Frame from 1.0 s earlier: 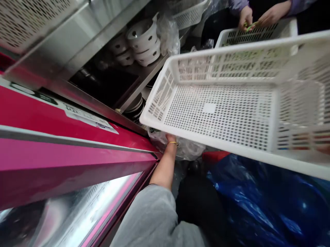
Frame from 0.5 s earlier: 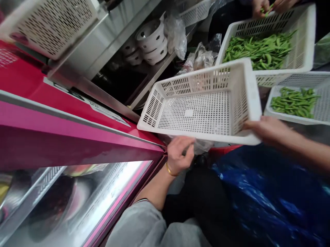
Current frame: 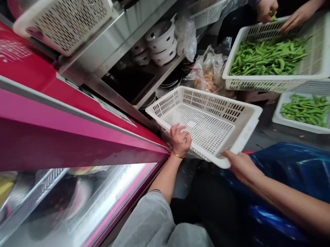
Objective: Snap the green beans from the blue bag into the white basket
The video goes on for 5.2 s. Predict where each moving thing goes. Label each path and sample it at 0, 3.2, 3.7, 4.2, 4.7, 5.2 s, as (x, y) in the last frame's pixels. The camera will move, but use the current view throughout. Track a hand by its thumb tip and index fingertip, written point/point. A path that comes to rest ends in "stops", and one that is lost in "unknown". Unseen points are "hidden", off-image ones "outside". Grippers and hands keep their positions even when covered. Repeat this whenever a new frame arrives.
empty white plastic basket: (202, 125) (182, 110) stops
blue plastic bag of green beans: (284, 189) outside outside outside (307, 228) (311, 232)
left hand: (191, 135)/(191, 132) (293, 135)/(301, 126) (278, 122)/(277, 115) (293, 169)/(295, 143) (253, 173)/(247, 170) outside
right hand: (221, 151)/(215, 147) (306, 147)/(303, 148) unknown

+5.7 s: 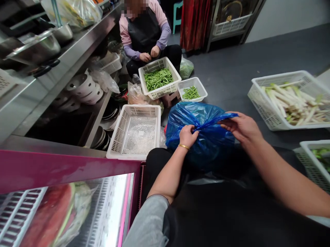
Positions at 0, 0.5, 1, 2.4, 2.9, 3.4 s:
left hand: (198, 132)/(195, 128) (195, 129)/(194, 129) (194, 134)/(195, 131) (193, 127)/(193, 125) (199, 127)/(199, 126) (188, 124)/(189, 127)
right hand: (225, 117)/(226, 114) (203, 137)/(199, 130) (206, 143)/(200, 141) (201, 124)/(209, 129) (237, 98)/(235, 107) (215, 111)/(211, 103)

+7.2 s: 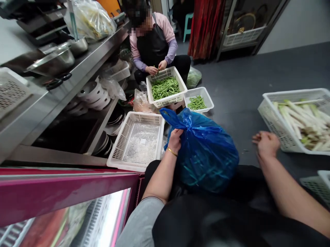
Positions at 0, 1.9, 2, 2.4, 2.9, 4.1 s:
blue plastic bag of green beans: (205, 151) (204, 152) (205, 150) (205, 149) (204, 150) (216, 159)
left hand: (184, 128)/(184, 127) (181, 171)/(189, 174) (187, 177)/(193, 182) (209, 199)/(208, 179) (208, 201)/(204, 192) (242, 182)/(243, 182)

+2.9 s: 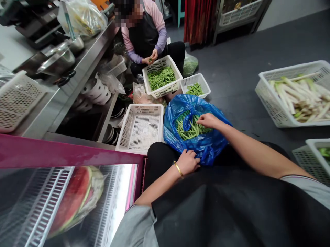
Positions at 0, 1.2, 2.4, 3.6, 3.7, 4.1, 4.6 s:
green bean: hidden (206, 143) (201, 151) (308, 130) (283, 129) (229, 128) (206, 124)
left hand: (200, 167)/(197, 161) (214, 136)/(219, 140) (213, 149)/(213, 148) (194, 142)/(195, 140) (203, 156)/(202, 147) (200, 172)/(197, 170) (190, 150)/(192, 139)
right hand: (196, 123)/(199, 124) (225, 128)/(215, 120) (221, 143)/(214, 141) (303, 107)/(295, 114) unknown

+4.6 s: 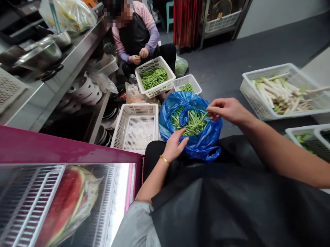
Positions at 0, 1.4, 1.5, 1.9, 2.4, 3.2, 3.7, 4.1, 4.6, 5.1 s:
green bean: (205, 115) (242, 132) (241, 125) (203, 124) (203, 136) (207, 126) (196, 139) (197, 140) (181, 138) (196, 136)
left hand: (191, 141)/(191, 131) (237, 138)/(227, 145) (240, 134)/(232, 142) (194, 119)/(197, 119) (199, 137)/(195, 145) (201, 129)/(202, 135) (189, 123)/(189, 132) (198, 135)/(196, 142) (191, 134)/(191, 137) (198, 120)/(201, 123)
right hand: (203, 111)/(206, 113) (256, 127)/(252, 137) (258, 107)/(251, 119) (214, 132)/(206, 129) (209, 137)/(214, 142) (221, 117)/(210, 124) (204, 143)/(208, 147) (199, 134)/(203, 138) (188, 115)/(191, 117) (215, 133)/(210, 131)

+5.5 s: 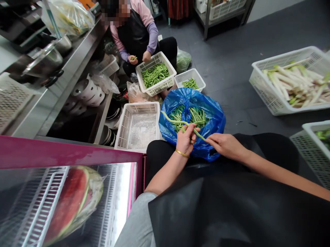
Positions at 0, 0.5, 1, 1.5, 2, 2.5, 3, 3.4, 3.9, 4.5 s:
green bean: (184, 130) (181, 131) (192, 145) (190, 135) (189, 139) (197, 153) (193, 160) (171, 148) (186, 146) (186, 150)
long curved green bean: (187, 124) (185, 126) (222, 117) (202, 134) (194, 141) (199, 155) (196, 162) (174, 151) (189, 149) (185, 156)
green bean: hidden hidden hidden hidden hidden hidden hidden hidden (196, 131) (194, 140)
left hand: (192, 123)/(194, 126) (190, 125)/(193, 127) (197, 130)/(199, 141) (203, 133)/(198, 137) (198, 138)/(195, 138) (208, 161)/(198, 158) (200, 165)/(194, 162) (178, 142)/(177, 147) (191, 135)/(196, 135) (198, 148)/(202, 142)
right hand: (207, 140)/(207, 143) (210, 131)/(215, 139) (208, 125)/(204, 129) (198, 136)/(201, 134) (193, 154)/(201, 156) (202, 152)/(209, 156) (197, 159)/(205, 164) (191, 138)/(191, 135) (207, 131)/(208, 130) (204, 143)/(200, 141)

